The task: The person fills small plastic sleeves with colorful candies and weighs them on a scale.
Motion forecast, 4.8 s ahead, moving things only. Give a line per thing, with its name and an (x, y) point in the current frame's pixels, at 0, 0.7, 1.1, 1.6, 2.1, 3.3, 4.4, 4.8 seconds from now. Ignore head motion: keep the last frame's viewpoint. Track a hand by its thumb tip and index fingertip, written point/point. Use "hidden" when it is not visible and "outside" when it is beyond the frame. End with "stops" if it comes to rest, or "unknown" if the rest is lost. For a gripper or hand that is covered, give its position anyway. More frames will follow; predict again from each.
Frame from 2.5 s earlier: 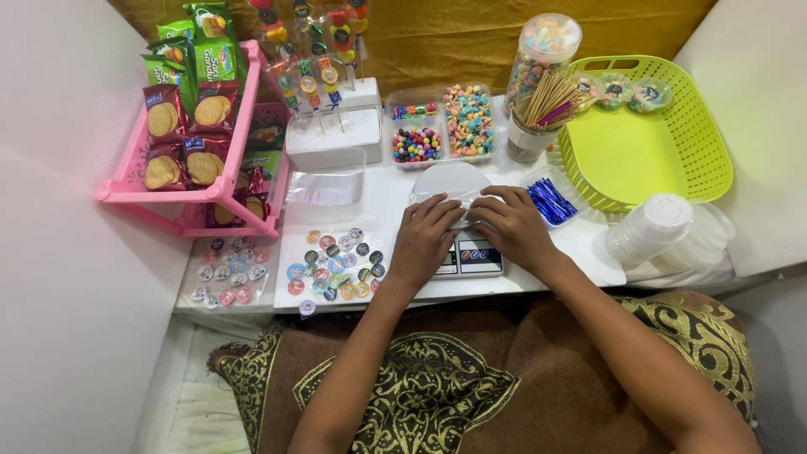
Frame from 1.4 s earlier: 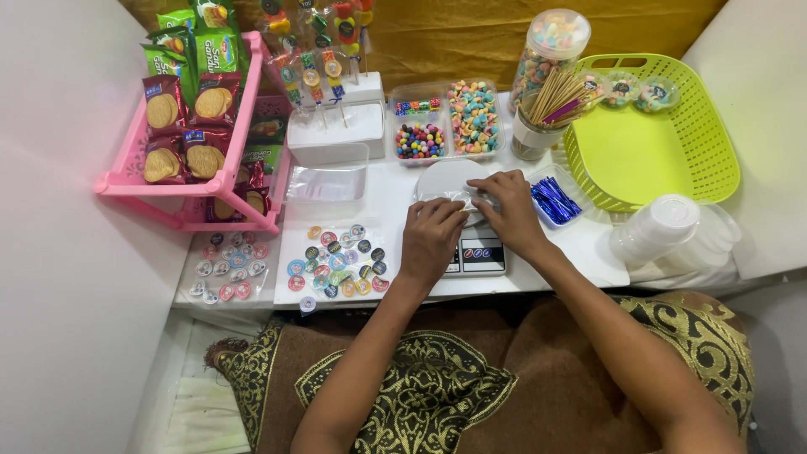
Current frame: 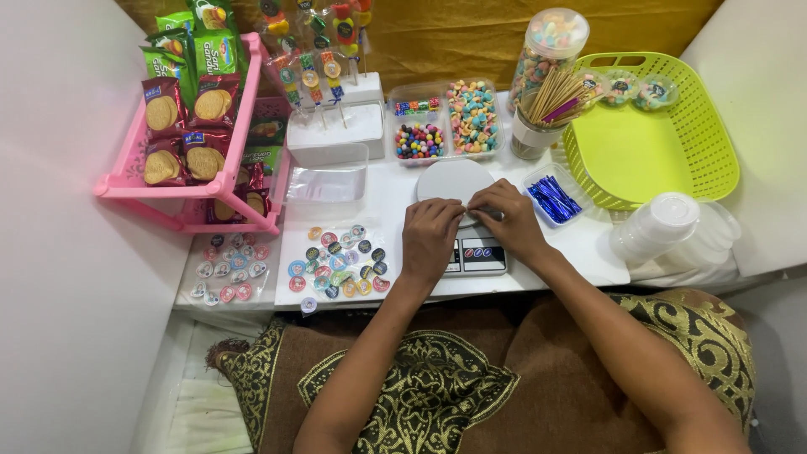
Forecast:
left hand: (461, 213)/(465, 207) (460, 213)/(462, 208) (459, 213)/(462, 210) (448, 216)/(450, 211) (432, 213)/(439, 208) (446, 214)/(446, 215) (449, 213)/(458, 213) (417, 210)/(436, 202)

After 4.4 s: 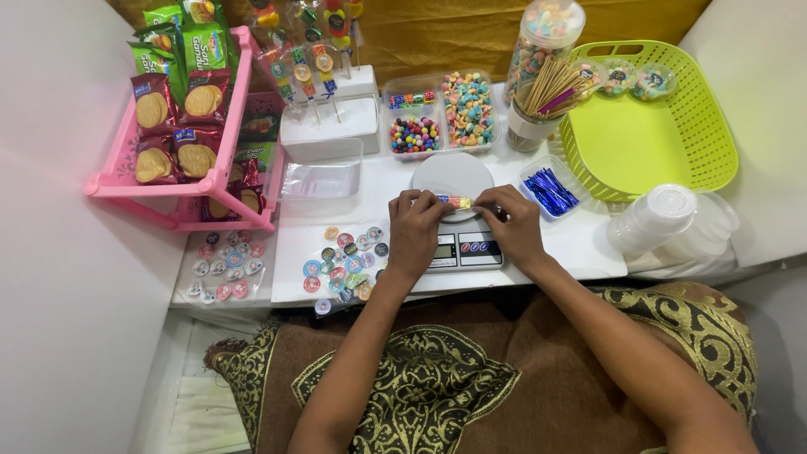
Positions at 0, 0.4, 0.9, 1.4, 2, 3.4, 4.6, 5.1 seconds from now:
left hand: (445, 208)/(454, 208) (412, 206)/(431, 197) (403, 201)/(413, 194) (419, 211)/(416, 203) (420, 217)/(423, 210) (417, 214)/(418, 202) stops

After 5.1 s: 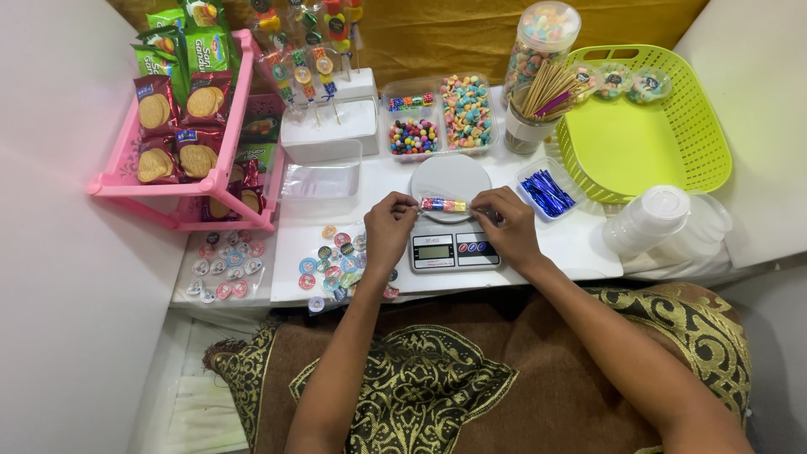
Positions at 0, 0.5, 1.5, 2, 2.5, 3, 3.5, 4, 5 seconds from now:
colorful candy skewer in clear plastic sleeve: (443, 204) (442, 205) (443, 204) (443, 204) (454, 216) (454, 215) (446, 214) (435, 208) (430, 210)
left hand: (414, 212)/(416, 206) (414, 212)/(417, 205) (417, 210)/(417, 218) (422, 205)/(416, 201) (454, 215)/(457, 206) (453, 216)/(455, 205) (457, 213)/(459, 195) (530, 190)/(534, 179) (524, 160)/(529, 164)
right hand: (473, 211)/(471, 208) (472, 211)/(470, 210) (474, 210)/(471, 209) (473, 211)/(470, 209) (468, 222)/(463, 219) (468, 221)/(461, 217) (467, 219)/(462, 217) (468, 215)/(471, 213) (475, 219)/(483, 227)

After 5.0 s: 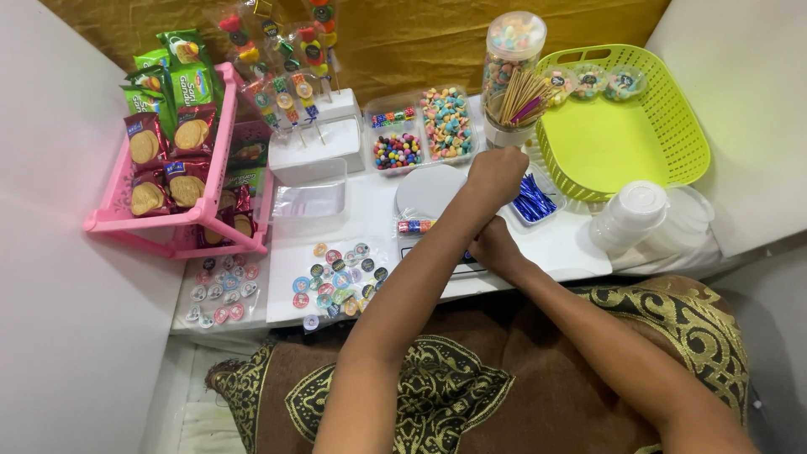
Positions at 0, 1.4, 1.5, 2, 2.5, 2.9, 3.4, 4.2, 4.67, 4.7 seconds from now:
colorful candy skewer in clear plastic sleeve: (416, 227) (427, 217) (428, 214) (438, 193) (426, 210) (425, 211) (427, 211) (411, 234) stops
blue metallic twist tie: hidden (425, 233) (425, 233) (439, 220) (436, 228) (436, 229) (438, 229) (440, 239) stops
left hand: (506, 172)/(511, 176) (417, 236)/(422, 239) (416, 240)/(419, 243) (420, 242)/(425, 244) (424, 240)/(433, 242) (422, 241)/(433, 242) (430, 243)/(441, 247) (441, 242)/(447, 248) stops
right hand: (461, 233)/(469, 241) (460, 223)/(455, 222) (461, 222)/(456, 222) (467, 206)/(467, 207) (454, 223)/(454, 222) (455, 223)/(455, 221) (456, 222)/(457, 222) (443, 238)/(443, 238) stops

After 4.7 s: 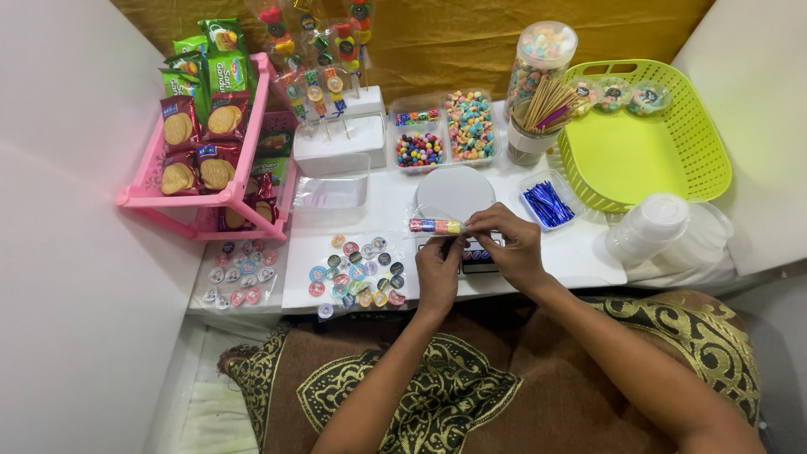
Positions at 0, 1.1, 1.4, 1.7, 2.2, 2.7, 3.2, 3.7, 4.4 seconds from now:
colorful candy skewer in clear plastic sleeve: (434, 227) (431, 222) (455, 229) (440, 256) (413, 308) (421, 262) (425, 249) (444, 226) (452, 213)
blue metallic twist tie: (463, 232) hidden hidden hidden (438, 282) (458, 245) (461, 249) (477, 234) (484, 231)
left hand: (460, 237)/(470, 239) (456, 242)/(473, 228) (461, 237)/(466, 235) (455, 238)/(455, 234) (435, 276)/(432, 276) (461, 247)/(459, 212) (453, 240)/(456, 240) (482, 240)/(479, 239) (476, 244)/(482, 233)
right hand: (467, 227)/(467, 231) (470, 224)/(470, 229) (467, 228)/(467, 233) (458, 243)/(461, 249) (448, 279)/(457, 295) (463, 253)/(468, 260) (467, 243)/(468, 252) (487, 220)/(480, 236) (489, 212)/(486, 227)

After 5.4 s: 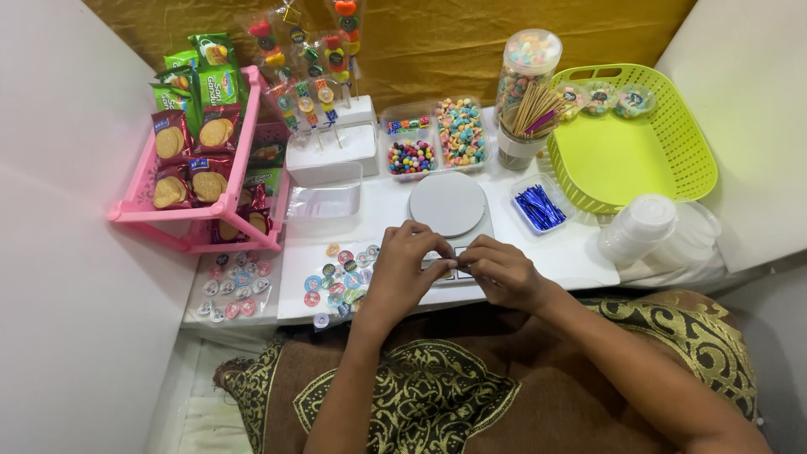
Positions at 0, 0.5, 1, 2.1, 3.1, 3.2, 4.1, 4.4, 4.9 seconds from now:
colorful candy skewer in clear plastic sleeve: (445, 272) (413, 307) (427, 241) (438, 224) (430, 238) (420, 241) (410, 325) (416, 341) (424, 313)
blue metallic twist tie: (456, 262) (447, 288) (463, 248) (471, 237) hidden hidden hidden (442, 316) (454, 292)
left hand: (451, 266)/(448, 260) (447, 284)/(447, 279) (461, 247)/(463, 252) (465, 244)/(468, 241) (464, 245)/(462, 240) (461, 245)/(460, 244) (433, 303)/(435, 302) (441, 311)/(436, 309) (452, 286)/(452, 288)
right hand: (460, 258)/(475, 280) (450, 282)/(473, 299) (467, 241)/(481, 266) (478, 228)/(483, 250) (465, 242)/(472, 265) (465, 243)/(471, 264) (451, 317)/(452, 318) (446, 322)/(446, 321) (456, 281)/(448, 284)

